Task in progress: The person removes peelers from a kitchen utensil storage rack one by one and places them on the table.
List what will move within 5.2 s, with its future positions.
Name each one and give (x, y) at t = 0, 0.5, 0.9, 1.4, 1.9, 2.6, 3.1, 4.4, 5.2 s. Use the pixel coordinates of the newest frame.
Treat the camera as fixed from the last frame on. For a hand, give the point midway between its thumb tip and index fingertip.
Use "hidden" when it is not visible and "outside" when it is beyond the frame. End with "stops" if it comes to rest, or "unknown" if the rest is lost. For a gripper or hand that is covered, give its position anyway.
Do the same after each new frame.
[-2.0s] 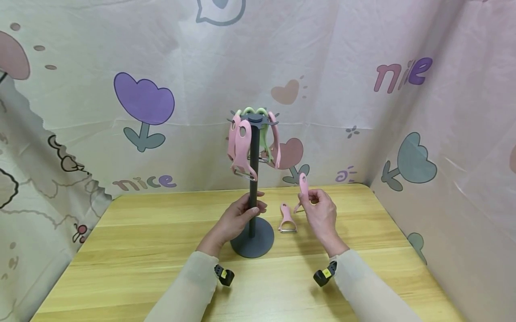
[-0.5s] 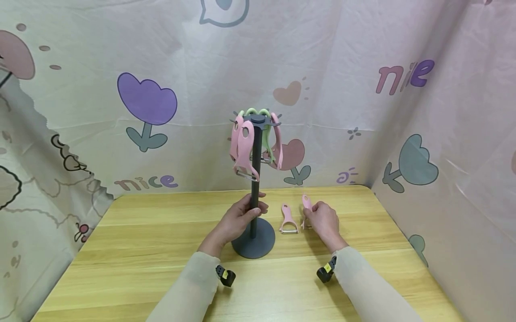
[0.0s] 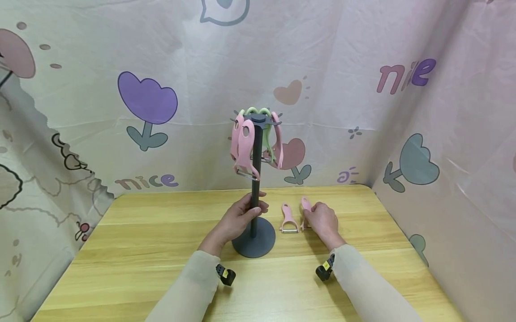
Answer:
right hand: (304, 215) (304, 216) (304, 219) (304, 219) (304, 219) (305, 219) (305, 220) (295, 183) (273, 149)

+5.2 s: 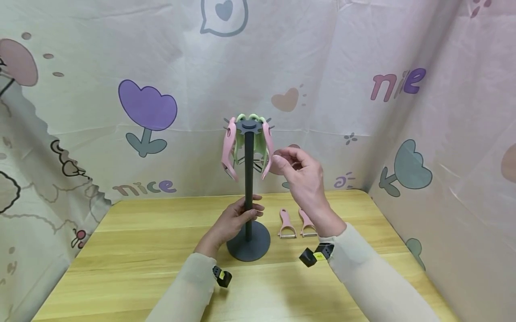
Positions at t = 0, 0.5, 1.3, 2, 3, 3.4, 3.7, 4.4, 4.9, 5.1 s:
pink peeler: (270, 150) (270, 150) (270, 150) (272, 150) (278, 149) (280, 149) (280, 149) (282, 153) (285, 157) (286, 160)

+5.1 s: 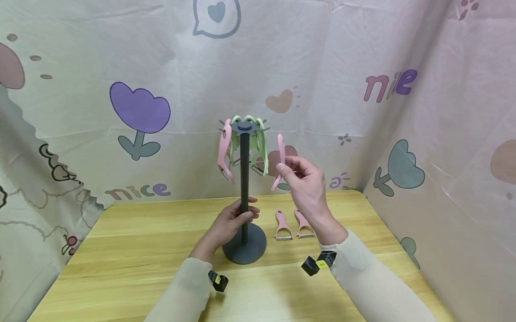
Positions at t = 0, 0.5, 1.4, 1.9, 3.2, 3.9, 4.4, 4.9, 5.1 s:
pink peeler: (282, 162) (283, 170) (292, 182) (296, 188) (314, 207) (322, 214) (322, 217) stops
right hand: (274, 163) (275, 172) (286, 185) (290, 192) (311, 209) (320, 217) (320, 220) stops

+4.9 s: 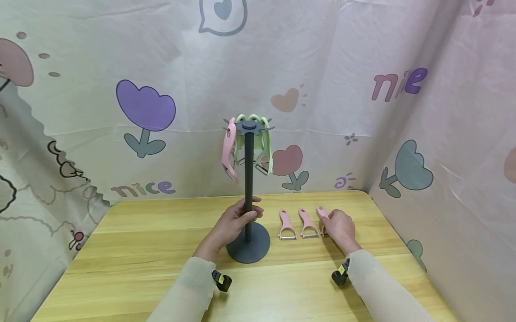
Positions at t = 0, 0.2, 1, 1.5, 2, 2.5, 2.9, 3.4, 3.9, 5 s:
right hand: (322, 222) (322, 222) (322, 224) (322, 224) (322, 224) (322, 224) (322, 224) (322, 224) (322, 224) (316, 203)

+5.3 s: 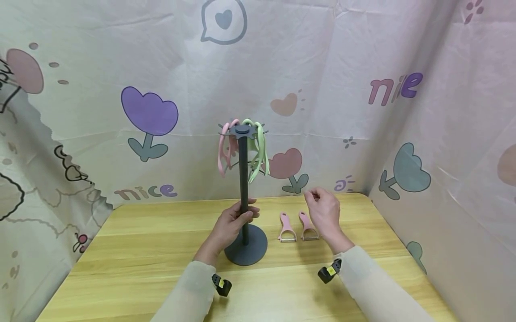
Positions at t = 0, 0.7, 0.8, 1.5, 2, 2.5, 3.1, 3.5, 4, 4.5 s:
green peeler: (262, 152) (262, 152) (262, 152) (262, 153) (262, 153) (261, 153) (262, 153) (266, 153) (270, 152) (276, 154)
right hand: (303, 194) (277, 162) (273, 159) (256, 157) (252, 154) (251, 155) (253, 155) (256, 154) (261, 153) (268, 155)

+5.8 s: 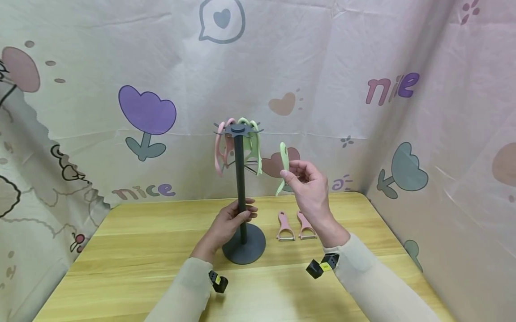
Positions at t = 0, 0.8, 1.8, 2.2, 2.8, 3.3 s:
green peeler: (285, 167) (296, 180) (312, 192) (322, 196) (331, 202) (337, 207)
right hand: (281, 169) (291, 182) (308, 195) (319, 197) (329, 203) (335, 208)

